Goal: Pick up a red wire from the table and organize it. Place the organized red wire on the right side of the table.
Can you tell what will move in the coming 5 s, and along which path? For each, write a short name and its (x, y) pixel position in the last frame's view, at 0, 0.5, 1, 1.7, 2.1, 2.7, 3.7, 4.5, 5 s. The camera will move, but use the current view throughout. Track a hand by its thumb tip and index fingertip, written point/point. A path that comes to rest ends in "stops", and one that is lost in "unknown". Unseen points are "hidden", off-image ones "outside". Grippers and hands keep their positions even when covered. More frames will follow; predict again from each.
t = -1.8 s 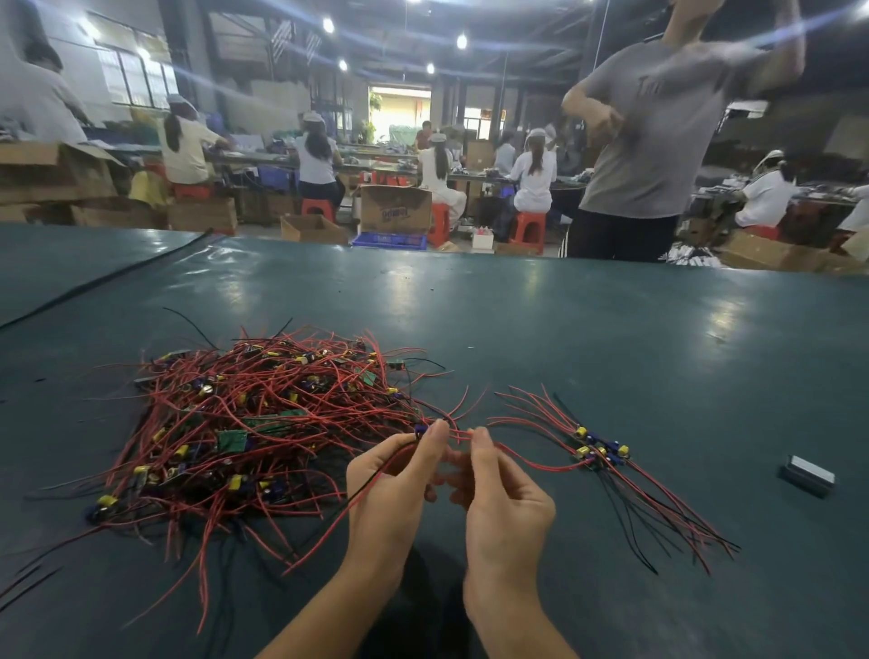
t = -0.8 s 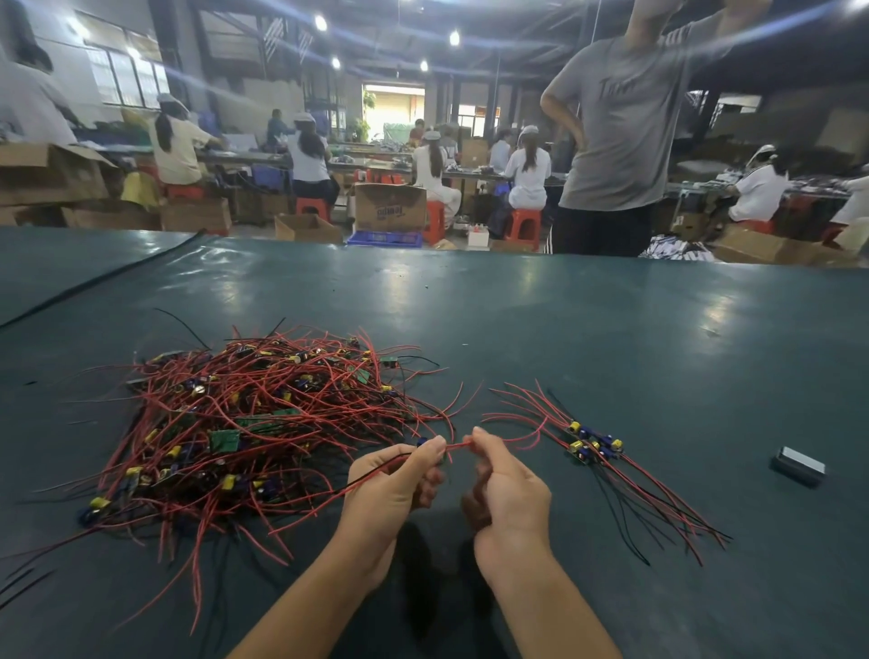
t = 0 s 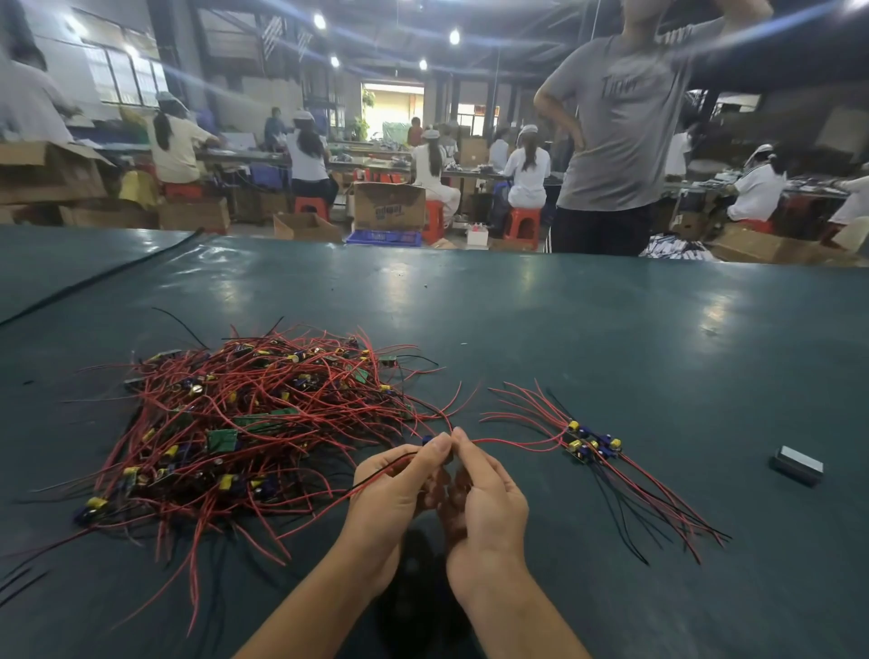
small circuit board with red wires: (434, 443) (433, 448) (438, 445) (429, 445) (423, 449) (418, 430) (437, 443) (585, 368) hidden
left hand: (456, 443)/(460, 455) (446, 442)/(455, 460) (453, 439)/(451, 465) (441, 431)/(440, 455) (437, 438)/(427, 462) (433, 428)/(437, 449) (450, 442)/(448, 468) (455, 483)/(457, 456) (456, 484)/(459, 466)
right hand: (438, 437)/(440, 450) (445, 426)/(435, 449) (489, 422)/(485, 446) (530, 422)/(528, 444) (534, 433)/(530, 446) (430, 424)/(415, 435) (559, 418)/(547, 418) (569, 337)/(571, 351) (565, 418)/(572, 430)

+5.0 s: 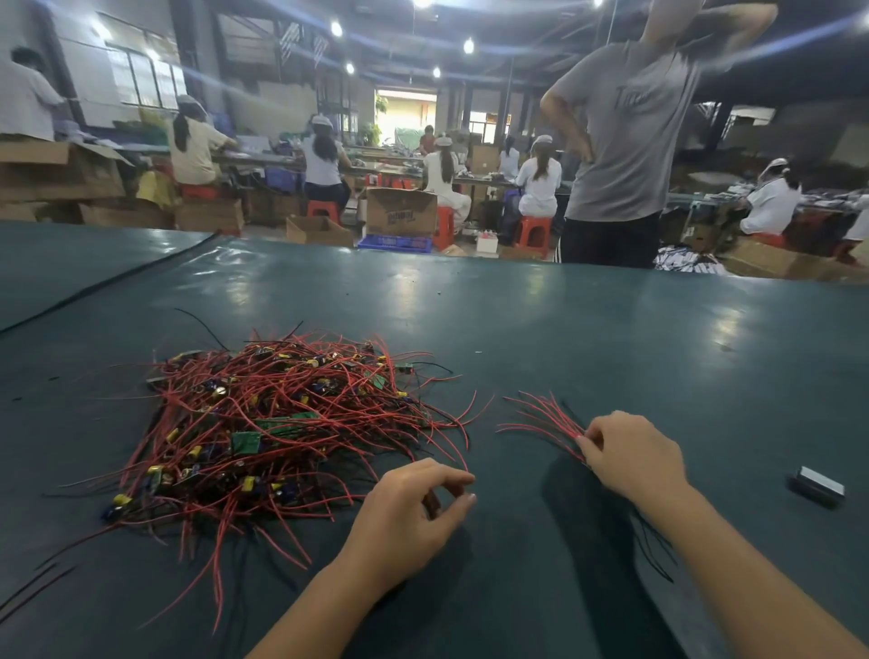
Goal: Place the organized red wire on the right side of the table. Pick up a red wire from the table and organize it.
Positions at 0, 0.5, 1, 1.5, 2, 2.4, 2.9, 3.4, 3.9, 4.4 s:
small circuit board with red wires: (246, 443) hidden hidden hidden (308, 390) (462, 447) (463, 452) (457, 457) (449, 456) (440, 452)
left hand: (475, 495)/(479, 477) (302, 408)/(322, 379) (257, 447)/(288, 416) (284, 440)/(248, 402) (336, 389)/(318, 368) (470, 473)/(460, 442) (450, 445)/(450, 445) (422, 438)/(426, 436) (447, 450)/(457, 465) (454, 456)/(454, 457)
right hand: (582, 431)/(588, 443) (458, 448)/(461, 438) (462, 470)/(461, 455) (465, 469)/(464, 454) (462, 465)/(462, 455) (471, 442)/(434, 469) (476, 444)/(447, 439) (473, 440)/(444, 454) (453, 445)/(443, 451) (464, 445)/(457, 455)

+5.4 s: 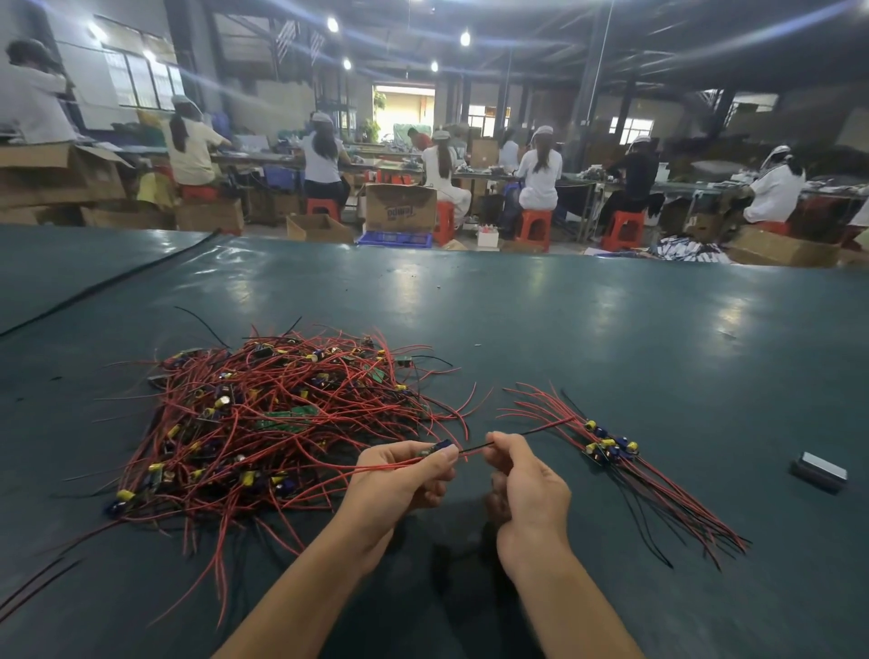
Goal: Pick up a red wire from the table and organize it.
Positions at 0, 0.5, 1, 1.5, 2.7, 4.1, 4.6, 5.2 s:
small circuit board with red wires: (440, 448) (433, 440) (414, 438) (425, 437) (440, 444) (456, 435) (442, 449) (437, 442)
left hand: (461, 455)/(461, 461) (451, 449)/(447, 456) (427, 437)/(426, 443) (444, 441)/(447, 441) (459, 455)/(453, 456) (429, 430)/(448, 456) (442, 423)/(449, 463) (448, 429)/(447, 464)
right hand: (485, 435)/(481, 449) (542, 430)/(537, 428) (551, 410)/(515, 423) (442, 439)/(430, 438) (556, 435)/(543, 434) (468, 427)/(464, 435) (449, 436)/(441, 450) (480, 429)/(479, 440)

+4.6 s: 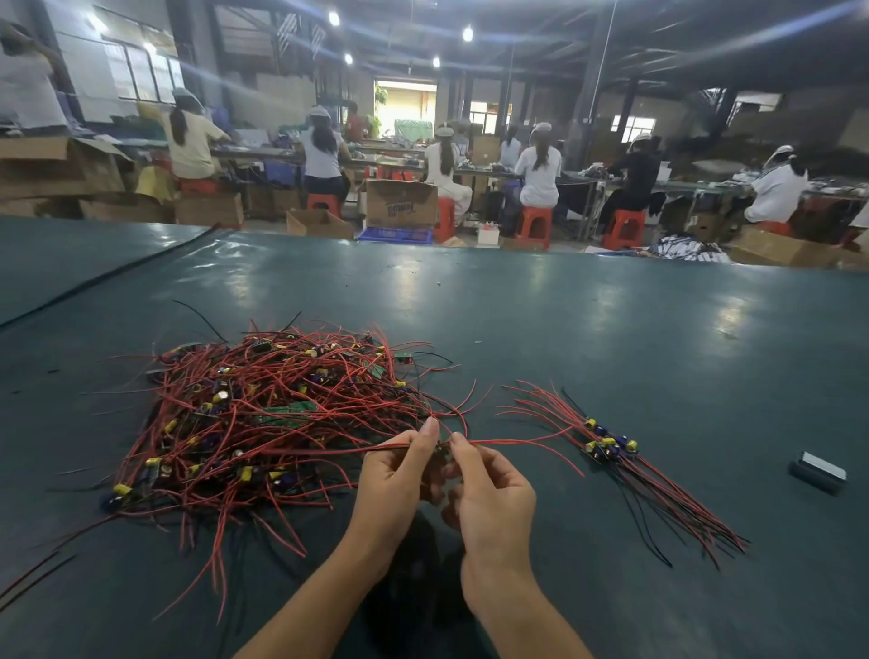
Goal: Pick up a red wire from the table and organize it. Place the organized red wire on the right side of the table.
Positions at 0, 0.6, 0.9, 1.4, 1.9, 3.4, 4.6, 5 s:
small circuit board with red wires: (441, 447) (436, 440) (439, 443) (429, 448) (427, 442) (472, 442) hidden (590, 465)
left hand: (441, 421)/(448, 461) (447, 427)/(446, 462) (449, 429)/(448, 466) (434, 432)/(429, 473) (435, 424)/(434, 461) (490, 488)/(478, 421) (361, 396)/(376, 381) (283, 418)/(292, 401)
right hand: (448, 434)/(440, 448) (480, 427)/(478, 438) (533, 422)/(537, 428) (541, 426)/(538, 433) (557, 395)/(518, 420) (479, 415)/(464, 429) (539, 424)/(562, 413) (455, 445)/(456, 428)

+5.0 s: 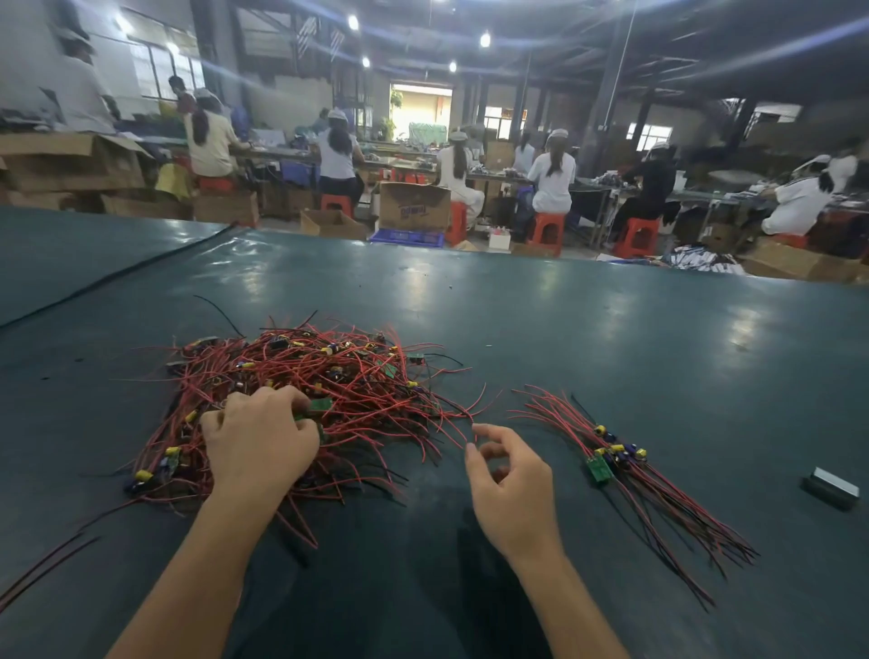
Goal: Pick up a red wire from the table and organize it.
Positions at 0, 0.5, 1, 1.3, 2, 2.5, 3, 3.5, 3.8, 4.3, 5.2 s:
small circuit board with red wires: (314, 406) (319, 401) (440, 433) (454, 446) (456, 444) (445, 445) (435, 432) (430, 436) (432, 437) (439, 434) (445, 438)
left hand: (300, 412)/(308, 396) (330, 408)/(333, 384) (430, 426)/(429, 411) (458, 461)/(459, 439) (469, 445)/(473, 445) (463, 438)/(462, 448) (447, 427)/(446, 438) (442, 429)/(442, 441) (444, 428)/(443, 436) (453, 432)/(456, 438) (459, 436)/(458, 446)
right hand: (467, 445)/(467, 428) (466, 453)/(464, 440) (447, 437)/(425, 456) (470, 426)/(448, 441) (474, 430)/(457, 439) (459, 437)/(452, 447) (511, 426)/(514, 430) (537, 432)/(526, 429) (550, 444)/(530, 436) (451, 425)/(439, 434) (556, 428)/(550, 427)

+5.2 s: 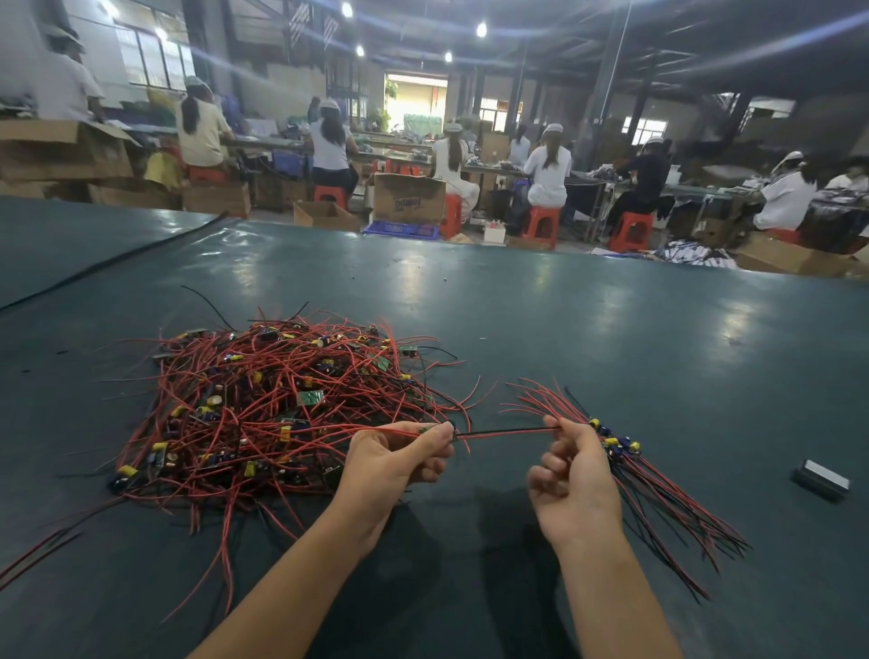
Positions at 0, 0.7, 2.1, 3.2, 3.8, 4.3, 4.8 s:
small circuit board with red wires: (437, 432) (420, 418) (449, 416) (433, 433) (421, 431) (501, 437) (607, 428)
left hand: (452, 430)/(451, 441) (435, 416)/(439, 419) (474, 436)/(470, 458) (451, 415)/(432, 467) (440, 416)/(430, 467) (491, 493)/(468, 471) (472, 487)/(468, 483)
right hand: (550, 422)/(544, 421) (554, 423)/(541, 430) (468, 417)/(450, 420) (520, 413)/(508, 409) (558, 390)/(515, 399) (513, 394)/(490, 410) (580, 427)/(584, 418)

